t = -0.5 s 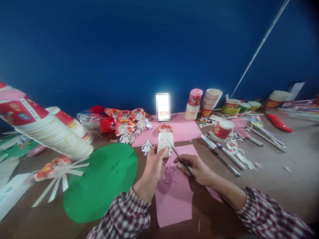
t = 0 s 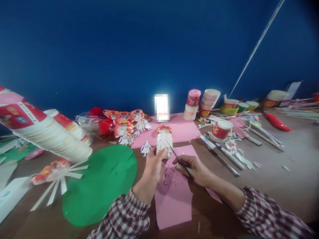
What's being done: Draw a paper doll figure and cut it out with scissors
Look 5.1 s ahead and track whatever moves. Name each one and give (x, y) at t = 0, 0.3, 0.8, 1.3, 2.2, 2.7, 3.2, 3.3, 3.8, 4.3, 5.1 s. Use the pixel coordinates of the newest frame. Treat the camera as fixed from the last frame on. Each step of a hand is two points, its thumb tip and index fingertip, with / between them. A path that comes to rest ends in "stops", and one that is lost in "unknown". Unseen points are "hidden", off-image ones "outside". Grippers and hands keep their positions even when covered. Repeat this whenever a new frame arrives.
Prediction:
paper cup piece with doll drawing: (165, 144) (166, 145) (168, 145) (168, 146) (168, 150) (168, 150) (168, 151) (168, 151) (168, 152) (167, 154) (171, 156)
black-handled scissors: (178, 159) (178, 159) (178, 159) (179, 159) (178, 159) (178, 159) (178, 159) (178, 159) (179, 160) (179, 162) (183, 165)
left hand: (169, 148)/(164, 145) (171, 150)/(167, 147) (171, 150)/(167, 148) (172, 150)/(168, 148) stops
right hand: (174, 166)/(174, 166) (175, 165)/(174, 164) (176, 165)/(174, 165) (175, 165)/(174, 165) (178, 166)/(177, 168) (177, 167)/(177, 169) (175, 167)/(177, 169) (175, 167)/(177, 169) (175, 168)/(178, 169) (175, 170)/(178, 170) (177, 173)/(177, 169)

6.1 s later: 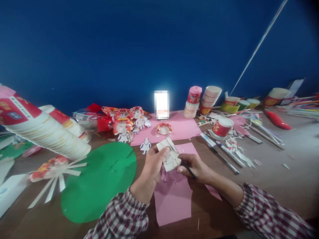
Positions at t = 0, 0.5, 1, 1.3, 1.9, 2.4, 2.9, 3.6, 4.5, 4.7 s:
paper cup piece with doll drawing: (169, 154) (170, 155) (170, 154) (170, 154) (173, 155) (172, 156) (180, 153) (181, 154) (176, 153) (175, 154)
black-handled scissors: (182, 162) (182, 163) (182, 162) (183, 162) (185, 163) (186, 164) (191, 166) (190, 164) (182, 155) (181, 156)
left hand: (171, 147)/(169, 148) (171, 147)/(170, 148) (171, 147)/(170, 147) (171, 147)/(171, 148) (171, 145)/(169, 144) (170, 144)/(166, 144) (173, 147)/(167, 150) (174, 147)/(171, 151) (180, 155)/(180, 152) (180, 156)/(180, 153)
right hand: (177, 171)/(181, 168) (177, 170)/(181, 168) (177, 170)/(181, 169) (180, 169)/(180, 168) (178, 174)/(176, 165) (177, 175)/(178, 167) (178, 167)/(180, 165) (178, 168)/(178, 165) (183, 161)/(183, 162) (185, 161)/(184, 162)

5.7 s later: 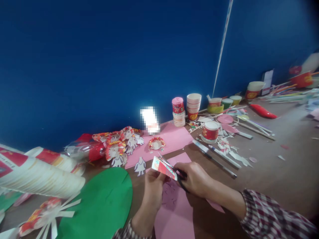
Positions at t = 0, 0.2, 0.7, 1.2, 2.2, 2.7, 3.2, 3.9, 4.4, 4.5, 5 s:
paper cup piece with doll drawing: (164, 169) (164, 169) (164, 168) (165, 167) (171, 163) (173, 164) (172, 165) (163, 157) (156, 154) (157, 156) (164, 159)
black-handled scissors: (174, 170) (174, 170) (174, 170) (174, 170) (183, 154) (182, 156) (182, 156) (171, 171) (179, 171) (177, 173) (176, 176)
left hand: (170, 170)/(167, 173) (169, 169)/(167, 172) (168, 168)/(167, 172) (169, 168)/(168, 169) (168, 166)/(167, 170) (168, 166)/(167, 165) (167, 166)/(166, 167) (158, 162)/(158, 162) (152, 160)/(150, 163) (153, 160)/(152, 163) (158, 162)/(157, 166)
right hand: (180, 176)/(175, 176) (180, 177)/(175, 177) (179, 177)/(176, 177) (179, 177)/(175, 177) (176, 163)/(176, 158) (176, 164)/(178, 160) (175, 164)/(178, 162) (171, 185)/(172, 177) (172, 176)/(173, 173) (171, 181)/(172, 177) (171, 184)/(170, 180)

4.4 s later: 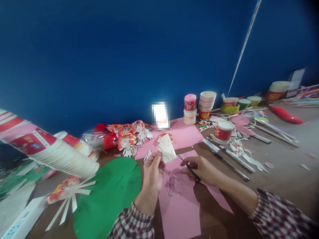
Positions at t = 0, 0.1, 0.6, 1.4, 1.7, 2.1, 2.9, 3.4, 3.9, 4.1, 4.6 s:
paper cup piece with doll drawing: (166, 148) (168, 149) (174, 153) (166, 153) (169, 152) (170, 154) (166, 156) (169, 157) (163, 160) (164, 161) (169, 166)
black-handled scissors: (188, 167) (186, 168) (185, 171) (188, 169) (188, 170) (188, 171) (188, 170) (189, 170) (179, 166) (181, 166) (183, 162)
left hand: (162, 153)/(160, 155) (163, 153)/(162, 156) (168, 155)/(167, 159) (164, 154)/(162, 157) (165, 154)/(163, 158) (165, 155)/(163, 157) (165, 156)/(164, 158) (167, 156)/(166, 158) (169, 159)/(166, 156) (169, 159)/(168, 155) (172, 161)/(167, 156)
right hand: (181, 170)/(182, 167) (180, 174)/(180, 171) (180, 177)/(178, 174) (188, 179)/(186, 177) (187, 179)/(186, 177) (187, 179)/(188, 179) (189, 181)/(187, 177) (189, 180)/(188, 177) (189, 173)/(183, 168) (189, 173)/(185, 169) (188, 170)/(185, 162)

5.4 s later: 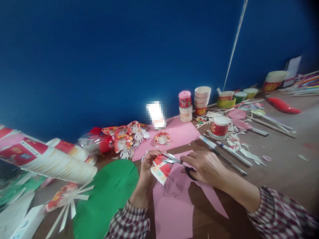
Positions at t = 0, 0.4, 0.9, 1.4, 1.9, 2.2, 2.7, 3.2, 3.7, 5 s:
paper cup piece with doll drawing: (161, 169) (162, 168) (165, 160) (168, 152) (168, 154) (167, 153) (166, 153) (168, 154) (169, 153) (164, 167)
black-handled scissors: (180, 162) (181, 160) (182, 159) (188, 171) (186, 173) (183, 172) (183, 172) (183, 172) (182, 170) (180, 164)
right hand: (189, 167)/(182, 161) (188, 166)/(182, 160) (190, 164)/(183, 159) (183, 180)/(181, 175) (185, 182)/(183, 179) (181, 181)/(183, 180) (180, 179)/(181, 180) (183, 179)/(182, 180) (180, 177)/(181, 180) (188, 170)/(185, 166)

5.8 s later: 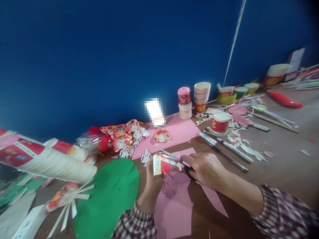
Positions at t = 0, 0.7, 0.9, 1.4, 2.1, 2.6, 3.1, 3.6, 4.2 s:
left hand: (169, 164)/(163, 156) (169, 164)/(165, 158) (169, 164)/(165, 157) (169, 163)/(164, 159) (169, 163)/(165, 161) (168, 160)/(165, 161) (170, 162)/(167, 162) (172, 163)/(168, 164) (172, 163)/(169, 164)

